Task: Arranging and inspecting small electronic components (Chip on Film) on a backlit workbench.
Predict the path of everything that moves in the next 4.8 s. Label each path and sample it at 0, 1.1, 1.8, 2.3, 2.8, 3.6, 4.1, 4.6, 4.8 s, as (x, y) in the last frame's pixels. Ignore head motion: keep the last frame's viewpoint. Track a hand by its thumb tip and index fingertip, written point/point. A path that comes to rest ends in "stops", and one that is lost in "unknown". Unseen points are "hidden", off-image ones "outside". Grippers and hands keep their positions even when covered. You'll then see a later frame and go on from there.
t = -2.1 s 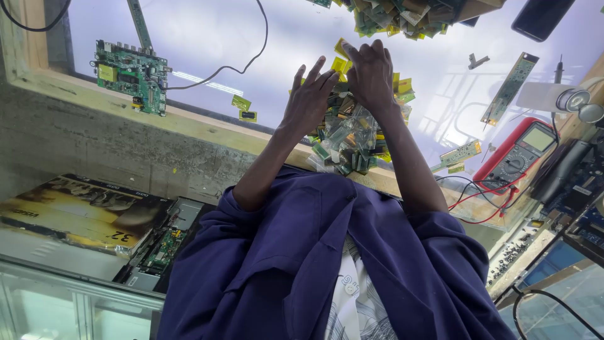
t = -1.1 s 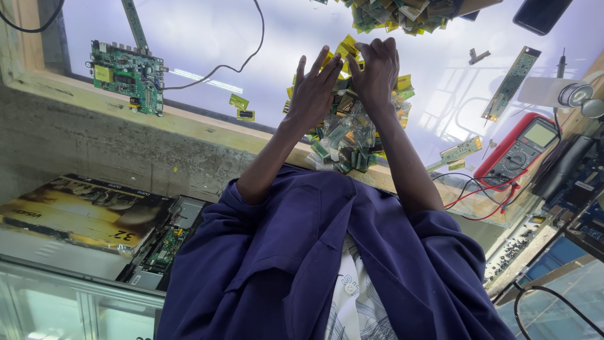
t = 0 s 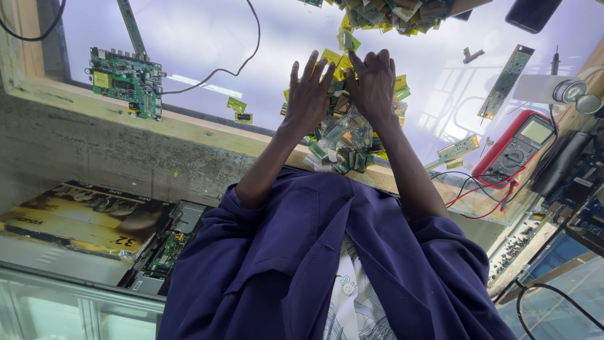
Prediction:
green film chip: (351, 42) (363, 51) (366, 72) (366, 86) (375, 105) (351, 89) hidden hidden hidden
yellow film chip: hidden (348, 26) (348, 26) (348, 26) (348, 26) (348, 26) (343, 44) (337, 51) (337, 51)
left hand: (323, 94)/(332, 66) (334, 95)/(342, 63) (353, 77)/(356, 75) (361, 98)/(354, 100) (365, 113)/(361, 111) (331, 128)/(332, 106) (331, 124)/(333, 106) (331, 126)/(336, 110) (332, 127)/(336, 111)
right hand: (350, 67)/(351, 48) (369, 58)/(369, 64) (367, 82)/(374, 88) (376, 93)/(373, 97) (383, 110)/(387, 120) (361, 73)/(366, 77) (347, 56)/(351, 40) (352, 50)/(360, 26) (349, 53)/(355, 31)

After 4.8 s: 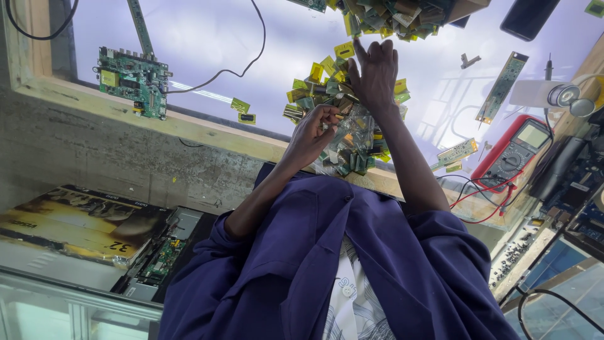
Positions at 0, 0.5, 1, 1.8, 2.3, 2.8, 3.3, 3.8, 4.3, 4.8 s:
dark green film chip: hidden (348, 45) (350, 52) (346, 55) (358, 66) (355, 118) (349, 123) (352, 97) hidden hidden
left hand: (334, 127)/(338, 112) (332, 127)/(336, 115) (334, 128)/(338, 117) (333, 133)/(337, 125) (332, 131)/(337, 124) (340, 121)/(348, 118) (346, 137)/(345, 137) (334, 131)/(336, 120) (323, 132)/(327, 127) (326, 137)/(332, 135)
right hand: (351, 57)/(357, 36) (354, 61)/(355, 52) (365, 57)/(367, 54) (343, 55)/(352, 43) (356, 62)/(357, 66) (358, 116)/(360, 121) (374, 128)/(365, 131) (358, 101)/(360, 105) (353, 58)/(360, 37) (351, 55)/(356, 31)

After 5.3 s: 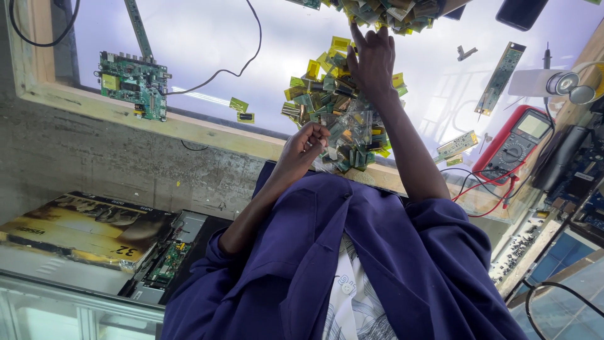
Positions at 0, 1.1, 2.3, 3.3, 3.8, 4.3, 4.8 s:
left hand: (324, 140)/(330, 137) (321, 133)/(329, 117) (333, 131)/(331, 99) (330, 134)/(332, 107) stops
right hand: (350, 46)/(355, 20) (366, 59)/(372, 34) (390, 54)/(399, 33) (391, 64)/(397, 45) (400, 73)/(401, 54) (401, 67)/(403, 59) (391, 78)/(389, 67)

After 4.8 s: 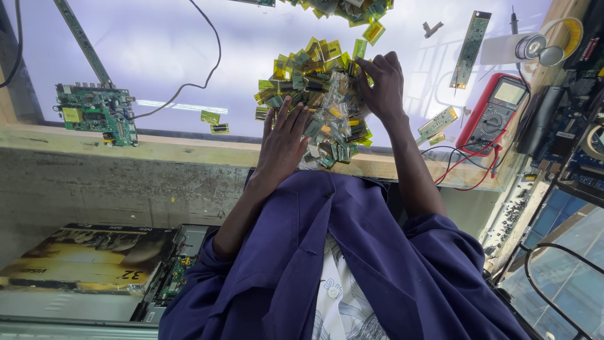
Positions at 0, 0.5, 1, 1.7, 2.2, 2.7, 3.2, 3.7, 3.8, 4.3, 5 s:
yellow film chip: (374, 32) (370, 45) (361, 56) hidden hidden hidden hidden hidden hidden hidden hidden
green film chip: hidden hidden hidden (371, 38) (366, 74) (347, 124) (348, 134) (344, 108) (339, 90) stops
yellow film chip: hidden hidden hidden hidden hidden hidden hidden hidden hidden (352, 36) (349, 54)
left hand: (309, 136)/(306, 110) (309, 137)/(306, 110) (306, 138)/(303, 110) (308, 139)/(306, 112) (317, 137)/(317, 121) (328, 139)/(333, 136) (327, 148)/(332, 153) (315, 140)/(323, 143) (314, 143)/(320, 143) (299, 143)/(304, 145) (301, 143)/(307, 143)
right hand: (360, 68)/(356, 57) (367, 69)/(364, 52) (372, 44)/(374, 23) (367, 50)/(379, 38) (376, 74)/(376, 86) (359, 125)/(365, 137) (362, 135)/(366, 145) (359, 107)/(360, 118) (350, 89)/(352, 100) (357, 55)/(356, 37) (364, 60)/(357, 55)

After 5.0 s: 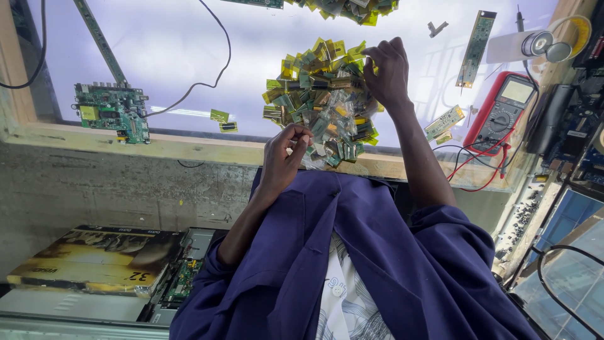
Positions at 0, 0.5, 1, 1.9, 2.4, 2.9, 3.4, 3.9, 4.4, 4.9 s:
yellow film chip: hidden (369, 19) (361, 40) (360, 44) hidden hidden hidden hidden hidden hidden
dark film chip with blue edge: hidden hidden hidden (359, 14) (353, 36) (354, 31) (358, 31) (358, 31) (359, 40) (358, 44)
amber film chip: hidden hidden hidden hidden hidden hidden (379, 14) (391, 27) stops
right hand: (370, 58)/(363, 53) (378, 50)/(372, 26) (376, 62)/(369, 41) (375, 48)/(364, 20) (373, 65)/(361, 48) (349, 44)/(358, 26) (373, 24)/(370, 21) (387, 31)/(395, 23) (369, 33)/(371, 29) (360, 60)/(358, 62)

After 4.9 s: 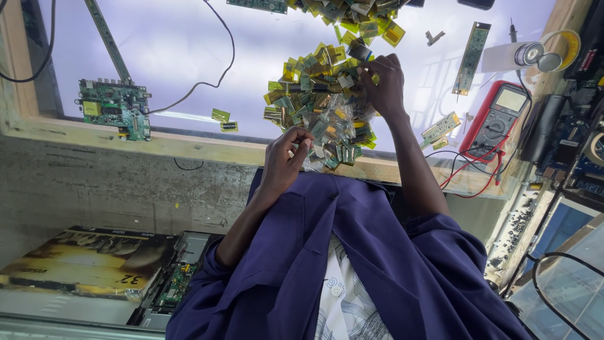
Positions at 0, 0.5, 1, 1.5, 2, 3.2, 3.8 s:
dark film chip with blue edge: (359, 51) (353, 63) (354, 64) (350, 81) (346, 89) (347, 93) (347, 93)
right hand: (360, 67)/(358, 68) (356, 78)/(352, 65) (355, 68)/(359, 56) (356, 87)/(358, 86) (352, 73)/(354, 69) (366, 61)/(367, 45) (360, 49)/(377, 31)

